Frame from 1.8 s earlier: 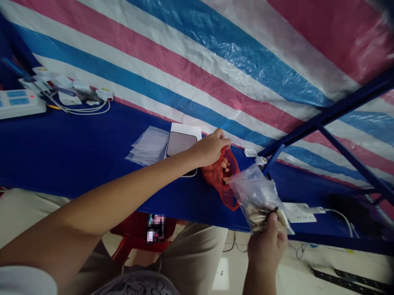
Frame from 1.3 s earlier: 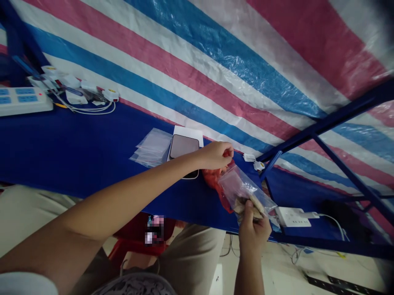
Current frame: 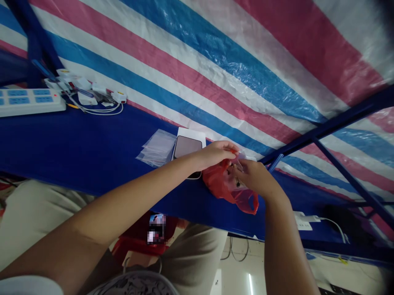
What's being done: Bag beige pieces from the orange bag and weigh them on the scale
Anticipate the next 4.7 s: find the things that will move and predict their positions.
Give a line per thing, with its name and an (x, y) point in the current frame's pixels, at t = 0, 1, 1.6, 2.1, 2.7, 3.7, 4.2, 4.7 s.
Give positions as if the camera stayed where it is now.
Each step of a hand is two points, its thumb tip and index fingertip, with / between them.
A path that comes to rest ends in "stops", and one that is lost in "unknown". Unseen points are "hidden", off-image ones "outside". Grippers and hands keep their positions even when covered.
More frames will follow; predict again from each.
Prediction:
orange plastic bag: (228, 182) (225, 180) (229, 168) (231, 171) stops
clear zip bag: (241, 166) (253, 174) (273, 180) (220, 192) (169, 195) (116, 158) (92, 142) (97, 142)
clear zip bag: hidden hidden hidden hidden (206, 203) (194, 206) (187, 192) (213, 206)
left hand: (236, 157)/(240, 154) (235, 156)/(241, 151) (243, 141)/(251, 141) (210, 167)/(213, 174) (163, 179)/(160, 176) unknown
right hand: (232, 167)/(235, 172) (260, 165)/(258, 167) (286, 180)/(283, 179) (245, 192)/(239, 195) (222, 195)/(220, 199) (211, 196)/(208, 200) (203, 180)/(202, 186) (218, 198)/(221, 191)

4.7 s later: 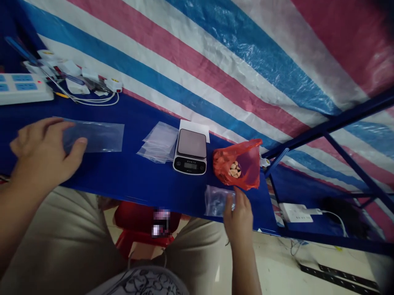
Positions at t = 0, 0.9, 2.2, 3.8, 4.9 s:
clear zip bag: (92, 137) (83, 136) (83, 136) (83, 136) (90, 136)
clear zip bag: (220, 202) (225, 204) (212, 201) (160, 135) hidden
left hand: (88, 140)/(78, 124) (203, 227)/(213, 219) (194, 227)/(210, 210) (160, 127)/(158, 131) (78, 142)/(84, 127)
right hand: (225, 194)/(227, 186) (227, 188)/(222, 175) (216, 203)/(223, 187) (251, 204)/(249, 196) (250, 205)/(249, 197)

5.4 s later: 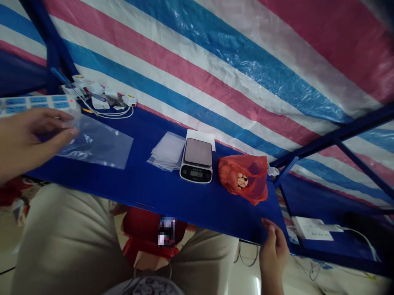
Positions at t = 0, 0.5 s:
clear zip bag: (140, 185) (218, 286)
right hand: (270, 226)/(264, 221) (255, 259)/(276, 225)

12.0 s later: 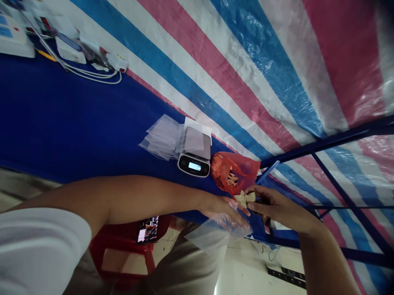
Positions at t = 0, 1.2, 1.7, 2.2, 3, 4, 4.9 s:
clear zip bag: (217, 233) (217, 232) (218, 230) (218, 229) (218, 229) (220, 226) (206, 143)
handful of beige pieces: (244, 198) (245, 213) (244, 211) (241, 204) (207, 235) (211, 234) (205, 138)
left hand: (247, 230)/(249, 219) (247, 231)/(248, 226) (247, 230)/(248, 225) (247, 228)/(247, 225) (247, 228)/(246, 225) (251, 225)/(251, 213) (208, 153)/(217, 134)
right hand: (247, 204)/(244, 200) (242, 221)/(235, 225) (248, 218)/(237, 220) (238, 201)/(238, 205) (241, 203)/(234, 199) (269, 195)/(278, 206) (261, 214)/(260, 227)

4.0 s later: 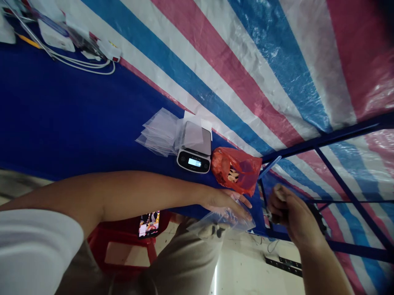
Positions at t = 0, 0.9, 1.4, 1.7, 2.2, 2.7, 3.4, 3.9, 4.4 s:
clear zip bag: (220, 223) (206, 139) (203, 135) (203, 135) (203, 135) (203, 135) (203, 143) (202, 139) (202, 139)
stack of clear zip bags: (159, 133) (159, 133) (157, 128) (153, 123) (144, 121) (137, 118) stops
handful of beige pieces: (211, 231) (205, 134) (202, 129) (202, 129) (202, 129) (202, 129) (204, 137) stops
left hand: (252, 223)/(251, 210) (208, 149)/(217, 129) (146, 132)/(150, 135) (167, 145)/(171, 142) (176, 138)/(178, 133) (194, 106)/(194, 106) (199, 132)/(205, 133) (193, 124)/(195, 117) (192, 117)/(193, 115)
right hand: (271, 192)/(280, 203) (261, 211)/(260, 224) (250, 213)/(247, 226) (247, 207)/(242, 220) (245, 199)/(237, 205) (218, 180)/(215, 177) (213, 179)/(210, 174) (220, 147)/(219, 142) (225, 157)/(224, 158)

